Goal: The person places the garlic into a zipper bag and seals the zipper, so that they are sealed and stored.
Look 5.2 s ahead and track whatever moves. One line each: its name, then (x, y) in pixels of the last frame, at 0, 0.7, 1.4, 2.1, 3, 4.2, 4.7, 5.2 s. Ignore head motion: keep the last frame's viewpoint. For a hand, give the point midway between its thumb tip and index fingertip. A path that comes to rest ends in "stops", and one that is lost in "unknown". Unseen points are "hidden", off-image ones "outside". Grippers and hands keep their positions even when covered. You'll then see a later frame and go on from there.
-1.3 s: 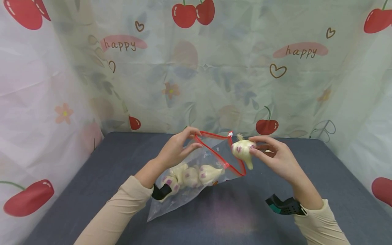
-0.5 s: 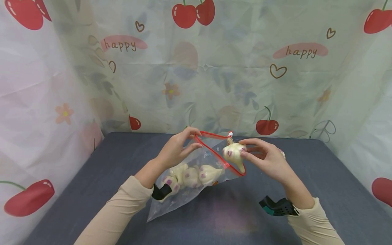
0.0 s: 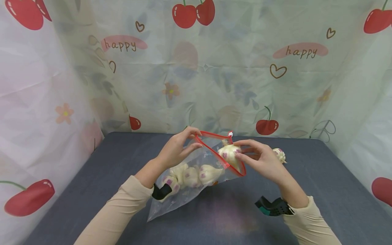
white and purple garlic bulb: (230, 154) (222, 155) (216, 158) (208, 163) (209, 176) stops
right hand: (233, 150) (227, 152) (221, 152) (215, 154) (231, 151) (273, 145) (279, 148) (276, 151)

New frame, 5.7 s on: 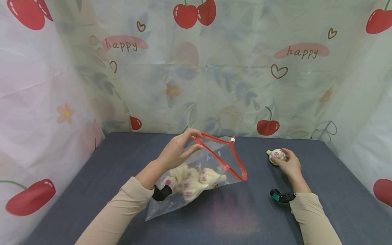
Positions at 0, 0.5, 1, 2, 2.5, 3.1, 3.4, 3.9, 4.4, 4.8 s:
white and purple garlic bulb: (277, 157) (278, 157) (278, 156) (276, 150) (274, 147) (270, 144) (269, 144) (267, 144) (264, 144) (259, 143)
right hand: (275, 152) (274, 152) (275, 151) (274, 145) (272, 142) (269, 140) (268, 140) (267, 140) (265, 140) (260, 141)

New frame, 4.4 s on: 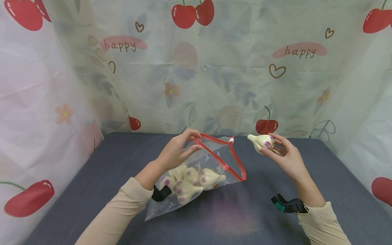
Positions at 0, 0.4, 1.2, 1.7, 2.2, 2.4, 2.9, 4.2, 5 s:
white and purple garlic bulb: (263, 144) (258, 143) (248, 148) (241, 152) (234, 154) (232, 154) (229, 155) (219, 160) (213, 171)
right hand: (264, 140) (259, 140) (252, 145) (244, 149) (238, 151) (235, 152) (231, 152) (221, 156) (221, 157)

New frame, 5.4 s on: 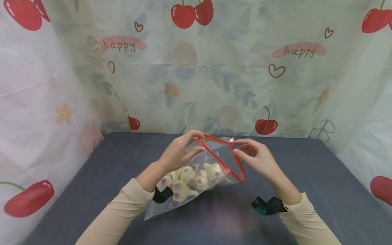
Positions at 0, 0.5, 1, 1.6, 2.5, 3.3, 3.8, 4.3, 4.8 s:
white and purple garlic bulb: (214, 172) (216, 174) (218, 176) (220, 179) (222, 176) (224, 180) (224, 180) (224, 181) (221, 181)
left hand: (204, 144) (207, 146) (210, 149) (219, 152) (243, 205) (235, 198) (229, 209) (223, 214) (216, 215)
right hand: (232, 147) (231, 146) (231, 146) (234, 145) (237, 147) (242, 148) (245, 151) (245, 155) (245, 158)

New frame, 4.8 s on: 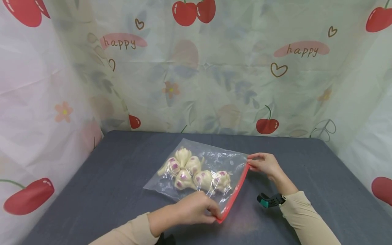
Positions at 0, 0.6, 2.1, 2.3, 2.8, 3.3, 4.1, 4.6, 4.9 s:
clear zipper bag with red seal: (200, 174) (199, 170) stops
white and purple garlic bulb: (203, 180) (202, 176) (199, 169) (198, 169) (200, 169) (201, 168) hidden hidden hidden
white and purple garlic bulb: (222, 180) (219, 180) (215, 175) (215, 175) (219, 173) stops
left hand: (216, 215) (207, 211) (195, 203) (197, 206) (218, 175) (237, 154) (248, 154) (249, 157) (248, 157)

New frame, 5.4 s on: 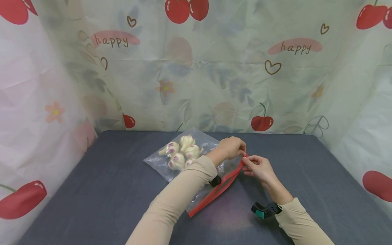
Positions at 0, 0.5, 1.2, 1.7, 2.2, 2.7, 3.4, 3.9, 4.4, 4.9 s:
left hand: (243, 154) (243, 153) (242, 151) (241, 150) (240, 148) (240, 147) (238, 145) (237, 143) stops
right hand: (240, 158) (239, 160) (234, 164) (232, 167) (230, 170) (227, 174) (222, 180) (218, 184) (216, 186) (213, 191)

